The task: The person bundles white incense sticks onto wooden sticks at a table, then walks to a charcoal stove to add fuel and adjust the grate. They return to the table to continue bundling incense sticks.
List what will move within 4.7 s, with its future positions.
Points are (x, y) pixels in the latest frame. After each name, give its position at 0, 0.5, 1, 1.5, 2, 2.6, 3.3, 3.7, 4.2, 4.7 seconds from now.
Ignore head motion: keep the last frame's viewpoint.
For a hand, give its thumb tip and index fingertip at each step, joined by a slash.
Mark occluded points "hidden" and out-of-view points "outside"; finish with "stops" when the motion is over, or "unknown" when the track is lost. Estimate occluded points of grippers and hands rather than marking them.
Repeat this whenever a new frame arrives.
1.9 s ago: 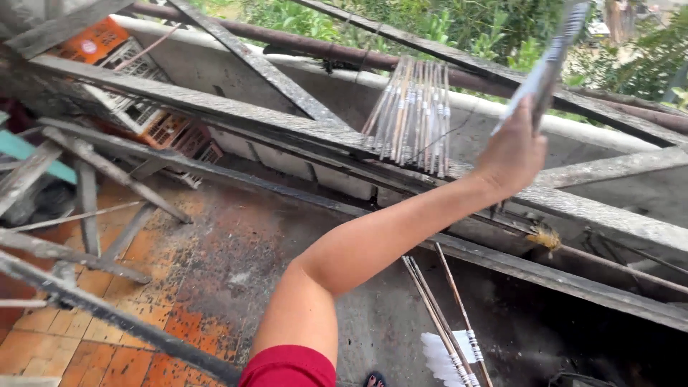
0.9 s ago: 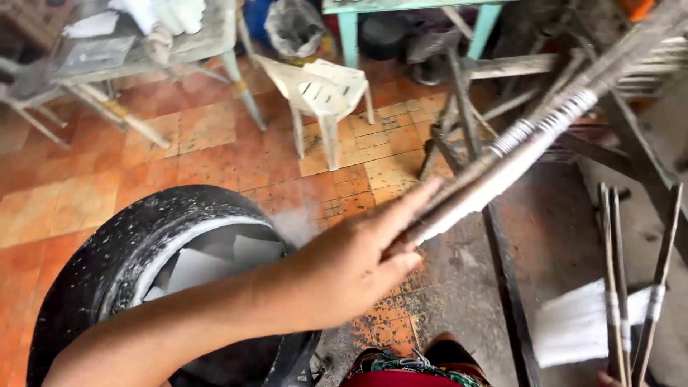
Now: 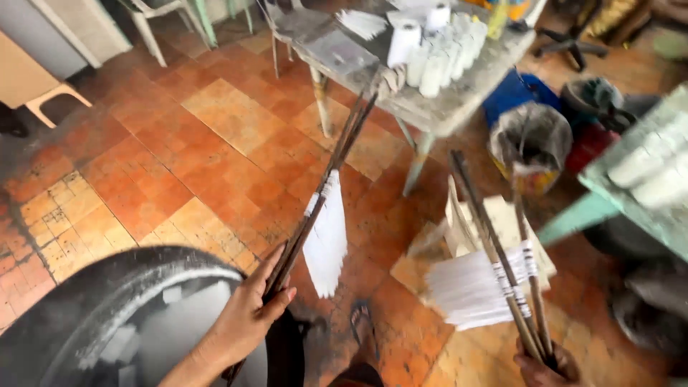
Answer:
bunch of wooden rods with white sticks: (323, 210) (275, 51) outside outside outside hidden hidden hidden hidden hidden
bunch of wooden rods with white sticks: (500, 282) (389, 106) (327, 20) outside outside outside outside outside outside outside
left hand: (292, 289)/(286, 242) (269, 95)/(259, 80) (231, 14)/(222, 2) outside outside outside outside outside outside outside
right hand: (516, 358)/(516, 348) (405, 140)/(405, 140) (337, 45)/(337, 46) outside outside outside outside outside outside (340, 2)/(341, 7)

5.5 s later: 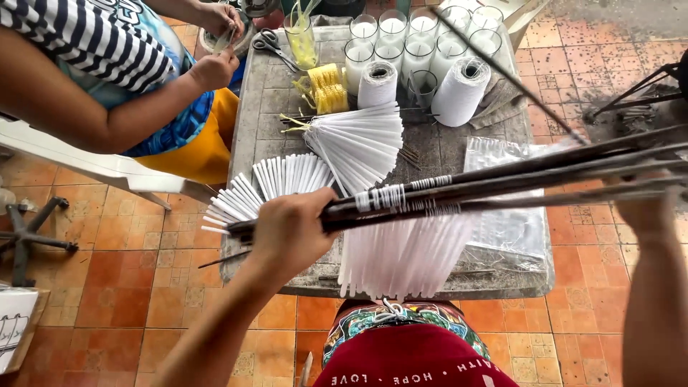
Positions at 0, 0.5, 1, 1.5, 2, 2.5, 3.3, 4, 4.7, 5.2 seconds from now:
bunch of wooden rods with white sticks: (409, 215) (410, 223) (414, 239) (412, 238) (407, 238) (404, 230) (407, 232) (403, 231) (403, 225) (417, 235)
wooden rod with a few white sticks: (559, 120) (631, 128) (549, 89) (485, 183) stops
dark wooden rod with white sticks: hidden hidden hidden hidden hidden hidden hidden hidden (403, 251) (403, 187)
left hand: (333, 219)/(332, 215) (380, 247)/(369, 242) (364, 274)/(375, 266) (368, 277)/(370, 271) (355, 281)/(358, 274) (369, 272)/(373, 256) (377, 267)/(376, 259) (381, 270)/(372, 260) (387, 249)/(384, 243) (404, 190)/(404, 183)
right hand: (602, 175)/(609, 165) (664, 158)/(674, 152) (583, 106)/(593, 102) (510, 210)/(515, 205) (464, 211)/(476, 220) (430, 217)/(449, 210) (458, 258)/(451, 253) (440, 263)/(441, 261) (439, 259)/(441, 247) (426, 189)/(423, 181)

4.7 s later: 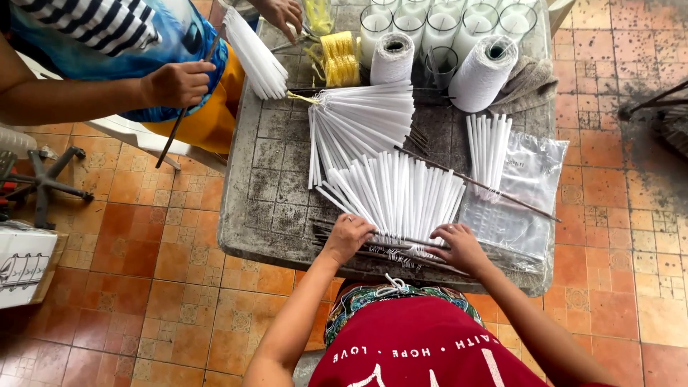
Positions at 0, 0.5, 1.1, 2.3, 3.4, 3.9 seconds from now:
bunch of wooden rods with white sticks: (396, 213) (405, 225) stops
dark wooden rod with white sticks: (392, 239) (391, 178) (363, 204) (326, 208) (378, 195) (358, 191)
thin wooden rod: hidden hidden (410, 238) (442, 149) (460, 211) (488, 224)
left hand: (376, 236)/(374, 229) (392, 181)/(394, 174) (339, 216)/(348, 203) (320, 208)/(308, 208) (357, 195)/(363, 199) (341, 196)/(346, 197)
right hand: (427, 251)/(431, 239) (415, 183)/(411, 175) (431, 243)/(432, 239) (497, 146)/(498, 137) (504, 233)/(502, 222) (514, 253)/(518, 252)

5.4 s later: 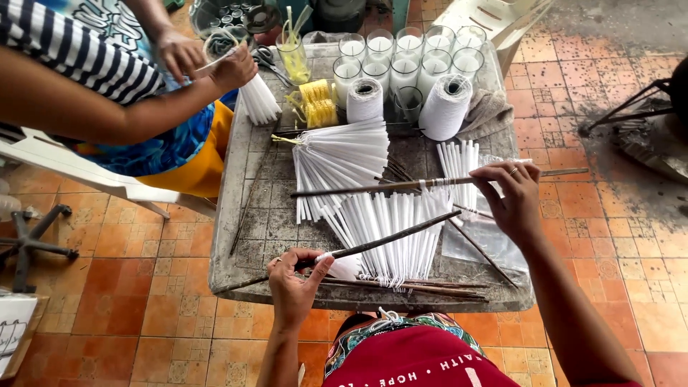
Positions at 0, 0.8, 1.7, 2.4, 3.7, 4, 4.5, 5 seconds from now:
wooden rod with a few white sticks: (460, 191) (460, 191) (460, 191) (460, 191) (460, 163) (430, 191) (391, 209) (397, 216)
dark wooden rod with white sticks: (335, 258) (324, 246) (394, 232) (356, 213) (342, 244) (315, 246) (354, 219) (361, 208)
thin wooden rod: (430, 184) (439, 196) (414, 238) (456, 235) (463, 229) stops
left hand: (330, 262)/(319, 260) (320, 248)/(307, 250) (381, 246)/(378, 243) (353, 229)/(343, 227) (356, 250)/(348, 233) (302, 249)/(295, 225) (401, 245)/(373, 215) (385, 235)/(385, 224)
right hand: (474, 179)/(474, 174) (475, 190)/(474, 186) (462, 253)/(456, 240) (478, 262)/(480, 260) (476, 159)/(474, 150) (457, 197)/(452, 192) (412, 215)/(406, 206) (404, 223)/(397, 217)

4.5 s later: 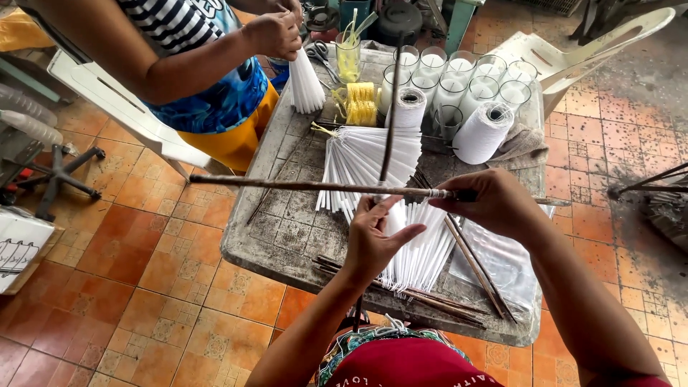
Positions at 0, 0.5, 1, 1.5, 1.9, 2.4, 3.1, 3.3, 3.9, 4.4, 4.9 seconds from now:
wooden rod with a few white sticks: (421, 196) (426, 202) (417, 202) (408, 205) (428, 199) (428, 185) (352, 217) (312, 244) (411, 240) (389, 228) (385, 207)
dark wooden rod with white sticks: (384, 199) (391, 190) (384, 191) (379, 189) (353, 221) (318, 263) (319, 252) (320, 251) (248, 219) (265, 177) (287, 219)
left hand: (422, 231)/(401, 200) (410, 219)/(411, 210) (401, 221)/(401, 211) (395, 214)/(391, 216) (350, 235)/(345, 224) (311, 259)/(309, 258) (313, 256)/(302, 251) (303, 252)/(291, 247) (222, 211)/(225, 197) (254, 178)/(255, 171) (282, 239)/(283, 231)
right hand: (441, 205)/(436, 196) (433, 209)/(427, 202) (421, 210)/(417, 203) (428, 210)/(427, 201) (450, 168)/(469, 161) (476, 154)/(472, 147) (385, 215)/(365, 187) (355, 252)/(319, 225) (459, 254)/(450, 246) (426, 247)/(425, 233) (409, 232)/(411, 220)

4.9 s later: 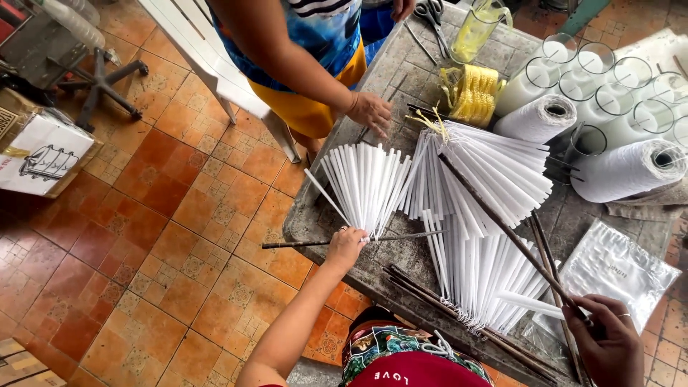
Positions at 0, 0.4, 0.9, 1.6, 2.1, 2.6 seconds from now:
bunch of wooden rods with white sticks: (478, 288) (478, 288) (478, 288) (478, 288) (477, 288) (464, 279)
wooden rod with a few white sticks: (532, 269) (542, 296) (605, 360) (631, 313) (606, 304) (600, 304)
left hand: (364, 246)/(366, 236) (432, 274)/(433, 271) (571, 347)/(573, 337) (580, 344)/(583, 327) (507, 333)/(512, 321) (455, 315)/(458, 308)
right hand: (566, 316)/(571, 302) (568, 334)/(568, 313) outside/(613, 363) (612, 322)/(611, 304) (583, 317)/(589, 307) (521, 351)/(519, 343)

